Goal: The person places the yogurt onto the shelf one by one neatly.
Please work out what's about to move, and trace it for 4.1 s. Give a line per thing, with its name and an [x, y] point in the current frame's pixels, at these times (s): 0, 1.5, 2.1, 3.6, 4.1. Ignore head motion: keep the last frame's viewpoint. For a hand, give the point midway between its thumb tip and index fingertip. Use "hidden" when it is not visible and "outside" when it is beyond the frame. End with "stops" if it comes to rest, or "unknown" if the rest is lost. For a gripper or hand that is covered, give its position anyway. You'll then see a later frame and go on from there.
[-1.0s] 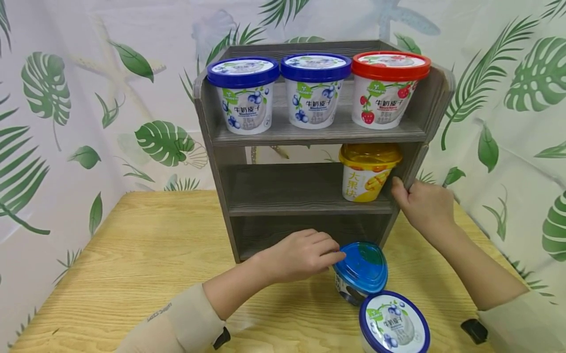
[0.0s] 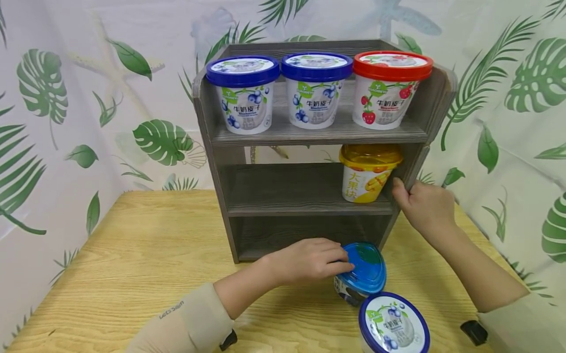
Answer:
yogurt cup with translucent light-blue triangular lid: [359, 275] [350, 269] [341, 264] [329, 250] [324, 235]
left hand: [350, 260] [344, 260] [337, 255] [325, 247] [320, 234]

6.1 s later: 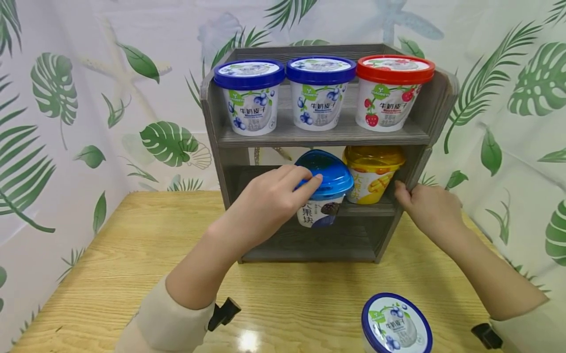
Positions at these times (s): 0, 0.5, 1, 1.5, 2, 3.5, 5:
yogurt cup with translucent light-blue triangular lid: [322, 188] [321, 185] [321, 182] [322, 182] [319, 180] [315, 175] [313, 174]
left hand: [321, 183] [319, 178] [319, 174] [320, 181] [317, 178] [315, 168] [332, 209]

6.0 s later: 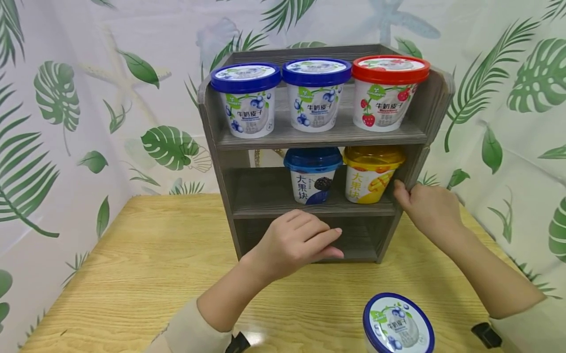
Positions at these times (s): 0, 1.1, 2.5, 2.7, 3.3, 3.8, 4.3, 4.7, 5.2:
blueberry yogurt cup with round blue-rimmed white lid: [398, 328] [398, 328] [398, 328] [398, 328] [398, 327] [392, 323] [379, 307] [365, 292] [344, 276]
left hand: [346, 238] [361, 282] [382, 332] [384, 332] [382, 329] [375, 328] [363, 306] [352, 296] [334, 283]

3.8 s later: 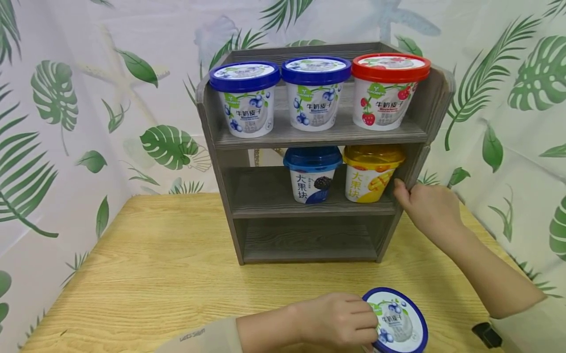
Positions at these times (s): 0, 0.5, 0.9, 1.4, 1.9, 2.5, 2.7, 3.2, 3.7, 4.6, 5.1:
blueberry yogurt cup with round blue-rimmed white lid: [393, 323] [379, 307] [365, 292] [344, 276] [326, 269] [296, 243] [285, 234] [268, 217] [259, 197] [260, 190] [259, 188]
left hand: [375, 328] [364, 306] [353, 295] [334, 283] [318, 275] [291, 255] [281, 247] [261, 230] [253, 207] [256, 193] [260, 193]

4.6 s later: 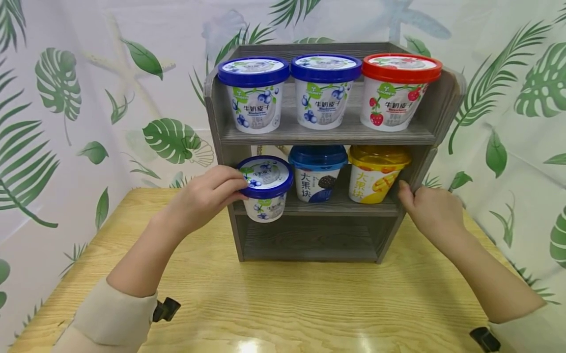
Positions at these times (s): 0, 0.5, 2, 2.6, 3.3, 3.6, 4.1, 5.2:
blueberry yogurt cup with round blue-rimmed white lid: [264, 187] [264, 185] [264, 183] [261, 182] [262, 180] [262, 179] stops
left hand: [260, 190] [265, 190] [280, 188] [271, 187] [270, 182] [270, 181] [270, 182] [269, 175]

